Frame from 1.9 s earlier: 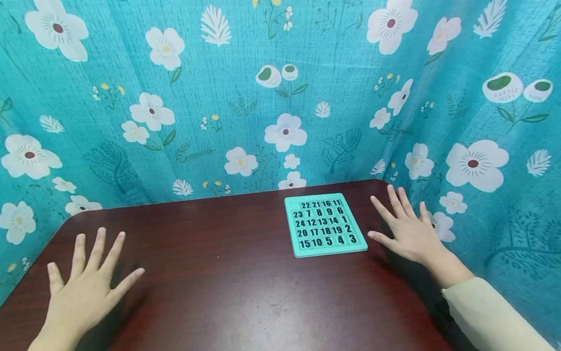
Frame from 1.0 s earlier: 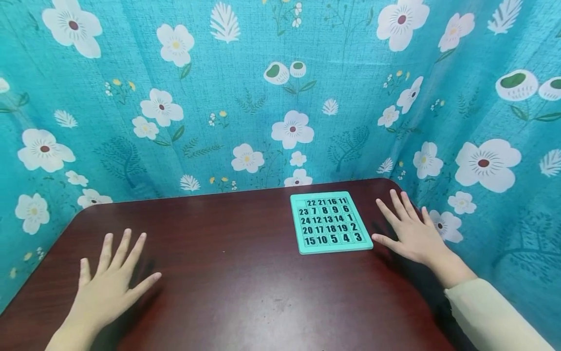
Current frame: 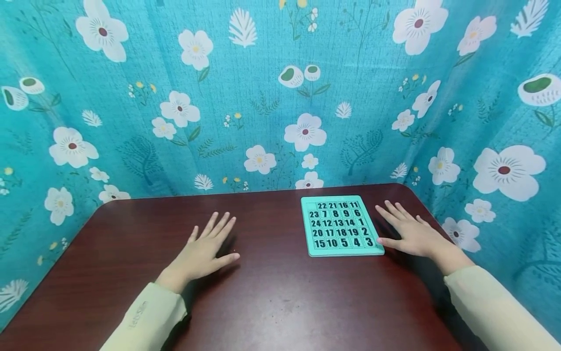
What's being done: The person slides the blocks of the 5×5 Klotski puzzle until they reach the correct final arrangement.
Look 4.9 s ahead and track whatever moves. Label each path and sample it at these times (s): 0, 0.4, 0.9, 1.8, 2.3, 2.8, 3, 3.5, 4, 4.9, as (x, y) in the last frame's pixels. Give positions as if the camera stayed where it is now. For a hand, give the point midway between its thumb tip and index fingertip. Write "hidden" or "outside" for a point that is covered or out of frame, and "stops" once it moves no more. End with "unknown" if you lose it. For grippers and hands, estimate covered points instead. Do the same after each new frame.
turquoise sliding number puzzle: (342, 225) (342, 225) (342, 225) (341, 225) (341, 225) (337, 228) (333, 229) (326, 233) (318, 238) (303, 253)

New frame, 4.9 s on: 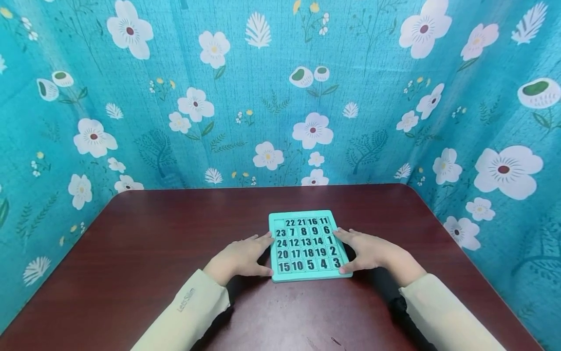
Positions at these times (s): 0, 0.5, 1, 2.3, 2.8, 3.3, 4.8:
turquoise sliding number puzzle: (309, 245) (301, 253) (296, 257) (294, 257) (294, 256) hidden hidden
left hand: (280, 256) (270, 265) (264, 270) (265, 266) (266, 266) unknown
right hand: (341, 252) (336, 260) (331, 266) (295, 243) unknown

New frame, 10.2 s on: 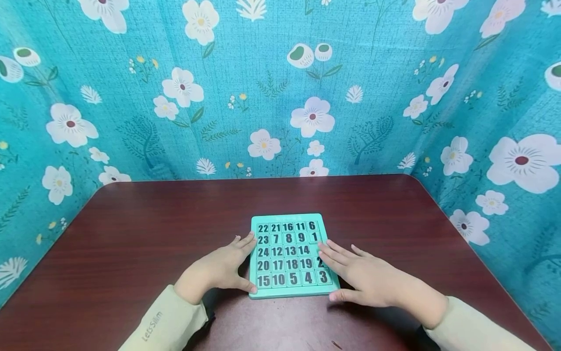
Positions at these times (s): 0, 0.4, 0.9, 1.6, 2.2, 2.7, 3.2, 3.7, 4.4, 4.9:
right hand: (327, 274) (328, 280) (327, 272) (330, 293) (322, 296) (330, 304) (326, 302) (311, 309) (296, 305) (298, 305)

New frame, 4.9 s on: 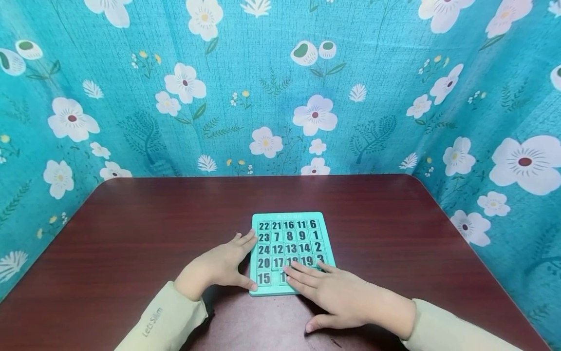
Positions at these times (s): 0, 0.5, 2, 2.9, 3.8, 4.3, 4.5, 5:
right hand: (299, 303) (298, 306) (276, 292) (276, 287) (273, 284) (274, 269) (272, 263) (271, 277)

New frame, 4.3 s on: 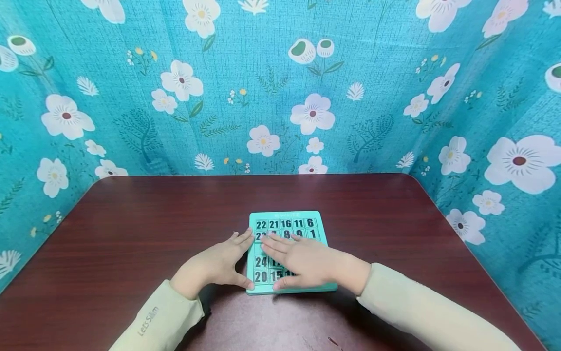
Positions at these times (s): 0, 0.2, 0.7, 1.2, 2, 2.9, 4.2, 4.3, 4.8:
right hand: (271, 268) (270, 262) (268, 276) (270, 261) (267, 257) unknown

